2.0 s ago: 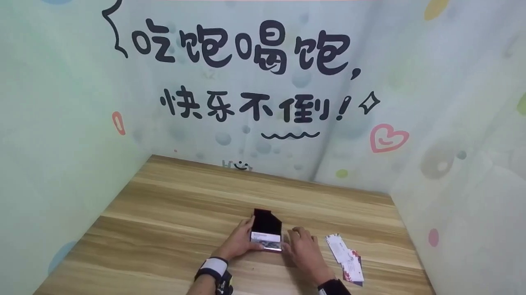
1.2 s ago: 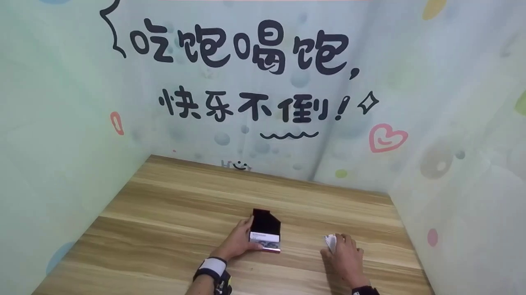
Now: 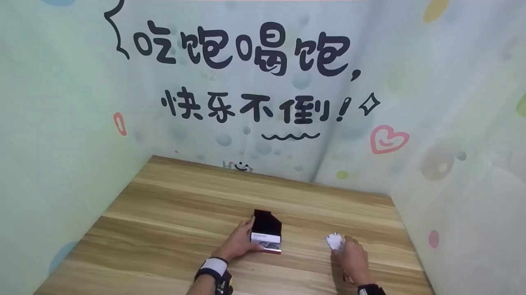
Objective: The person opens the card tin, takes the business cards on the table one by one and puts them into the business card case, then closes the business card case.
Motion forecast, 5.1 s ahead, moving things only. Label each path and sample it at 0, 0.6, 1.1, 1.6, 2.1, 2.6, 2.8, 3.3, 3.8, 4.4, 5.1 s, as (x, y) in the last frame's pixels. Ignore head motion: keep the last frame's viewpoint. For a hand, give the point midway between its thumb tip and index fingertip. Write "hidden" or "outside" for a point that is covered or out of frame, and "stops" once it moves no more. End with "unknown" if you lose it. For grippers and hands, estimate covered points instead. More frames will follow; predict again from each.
white business card with dark specks: (335, 243) (321, 235) (301, 230) (282, 227) (271, 225) (264, 229) (263, 229) (260, 231) (259, 235) (260, 238) (265, 238)
right hand: (339, 239) (324, 232) (305, 227) (289, 222) (275, 221) (271, 225) (267, 226) (267, 228) (266, 237) (268, 239) (296, 230)

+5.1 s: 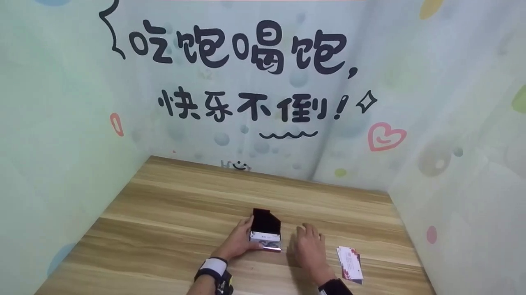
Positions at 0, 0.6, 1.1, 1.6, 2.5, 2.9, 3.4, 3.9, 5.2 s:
white business card with red flowers: (350, 263) (349, 258) (349, 254) (349, 256) (325, 238) (299, 233) (276, 229) (264, 227) (257, 235)
right hand: (295, 228) (336, 240) (349, 253) (353, 250) (324, 230) (301, 225) (279, 220) (266, 219) (259, 234)

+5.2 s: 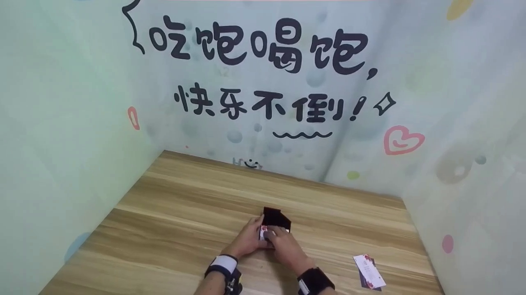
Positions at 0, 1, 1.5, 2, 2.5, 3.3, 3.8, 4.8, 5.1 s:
white business card with red flowers: (370, 271) (370, 271) (370, 271) (365, 267) (360, 264) (366, 266) (367, 266) (366, 262) (344, 243)
right hand: (269, 233) (273, 237) (314, 239) (344, 248) (357, 255) (368, 262) (373, 263) (369, 259) (347, 238)

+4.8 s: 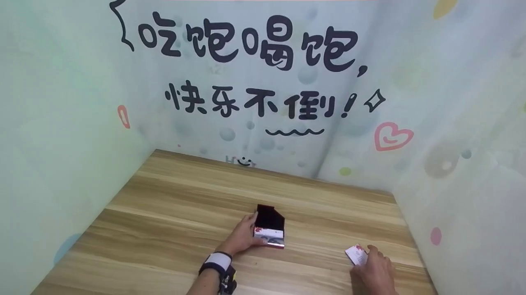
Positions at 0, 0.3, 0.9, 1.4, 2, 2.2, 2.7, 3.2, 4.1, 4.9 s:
white business card with red flowers: (358, 256) (336, 237) (312, 220) (282, 220) (267, 222) (264, 224) (262, 227) (262, 229) (262, 233) (262, 233)
right hand: (361, 253) (340, 233) (316, 216) (287, 213) (270, 215) (268, 217) (268, 224) (267, 229) (268, 234) (268, 234)

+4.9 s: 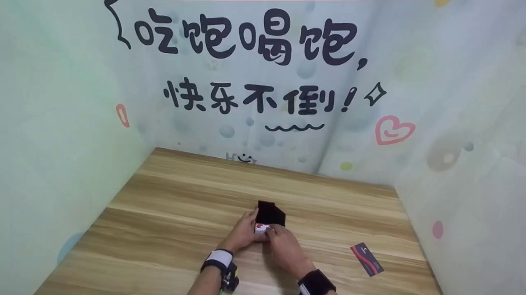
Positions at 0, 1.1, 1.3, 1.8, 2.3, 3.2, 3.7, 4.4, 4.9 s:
dark gray business card with red stripe: (367, 259) (363, 254) (363, 253) (365, 255) (364, 254) (362, 251) (342, 237) (307, 224) (285, 222)
right hand: (269, 230) (350, 241) (358, 245) (368, 251) (368, 251) (365, 248) (346, 235) (312, 223) (289, 220)

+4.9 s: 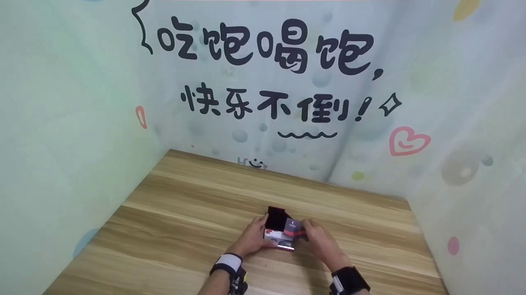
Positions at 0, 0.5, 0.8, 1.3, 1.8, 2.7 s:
dark gray business card with red stripe: (295, 229) (276, 229) (275, 229) (274, 230) (273, 233) (272, 235)
right hand: (299, 227) (281, 225) (279, 224) (277, 224) (278, 229) (278, 233)

